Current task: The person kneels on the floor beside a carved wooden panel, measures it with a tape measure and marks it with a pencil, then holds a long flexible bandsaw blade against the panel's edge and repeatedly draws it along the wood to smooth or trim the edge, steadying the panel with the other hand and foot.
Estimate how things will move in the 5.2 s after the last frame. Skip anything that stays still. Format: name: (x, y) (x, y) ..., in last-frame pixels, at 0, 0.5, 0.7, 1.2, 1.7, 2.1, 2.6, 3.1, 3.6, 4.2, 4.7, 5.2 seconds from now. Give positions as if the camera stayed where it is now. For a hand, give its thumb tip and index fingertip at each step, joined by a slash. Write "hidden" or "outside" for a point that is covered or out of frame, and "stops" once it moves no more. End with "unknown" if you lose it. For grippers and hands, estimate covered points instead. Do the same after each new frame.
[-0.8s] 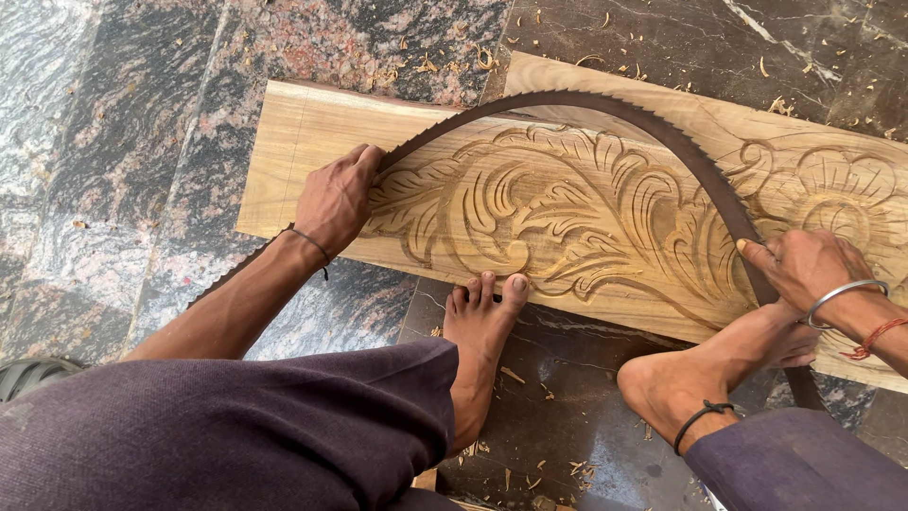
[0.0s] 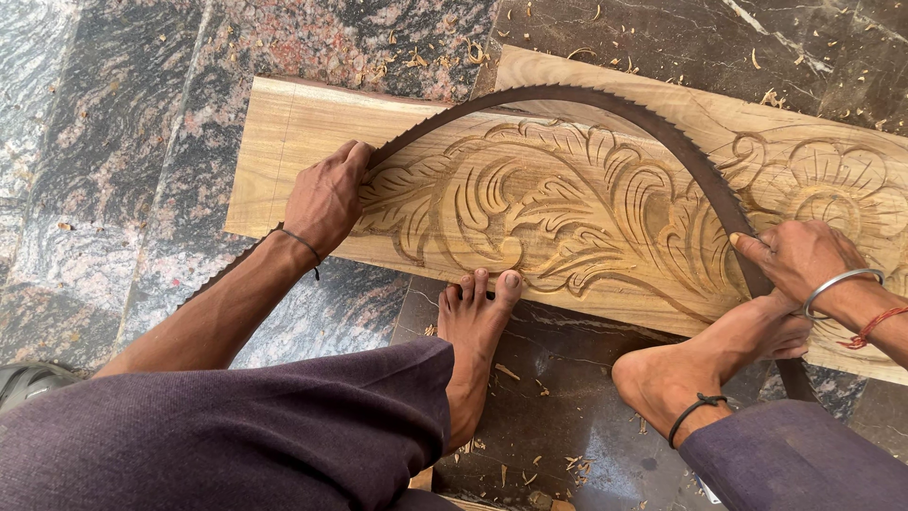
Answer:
small dark pencil: hidden hidden hidden hidden (822, 149) (783, 139) hidden hidden hidden (742, 201) (738, 178) (736, 176)
right hand: (701, 227)/(750, 260) (707, 232)/(765, 263) (711, 236)/(761, 262) (708, 238)/(768, 271) (786, 137)/(762, 122) (746, 119)/(741, 104) (693, 185)/(732, 200) (684, 178)/(725, 195) (684, 176)/(720, 194) (674, 183)/(707, 189) (669, 155)/(713, 179) (661, 149)/(711, 179)

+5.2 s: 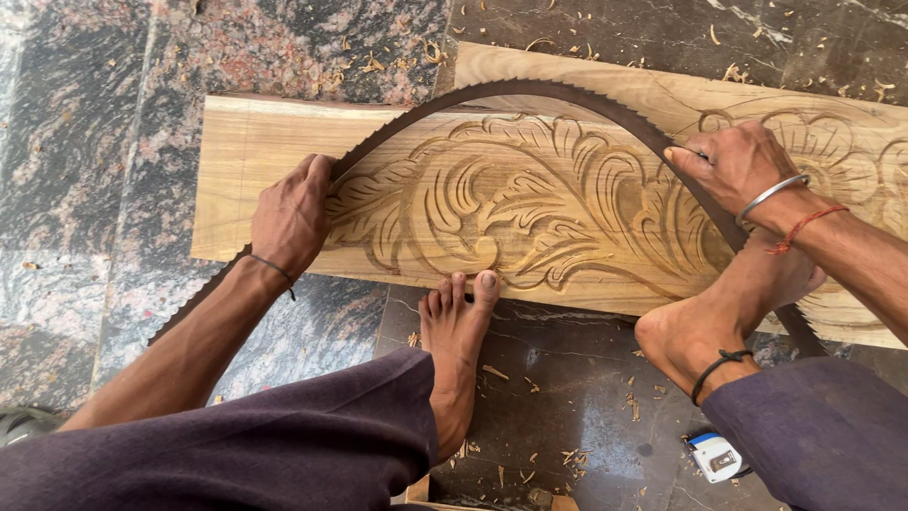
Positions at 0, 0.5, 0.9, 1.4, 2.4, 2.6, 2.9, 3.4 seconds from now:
right hand: (624, 134)/(677, 159) (617, 131)/(664, 152) (619, 129)/(653, 146) (642, 138)/(682, 159) (620, 134)/(659, 136) (627, 141)/(664, 146) (672, 71)/(665, 70) (701, 56)/(686, 49)

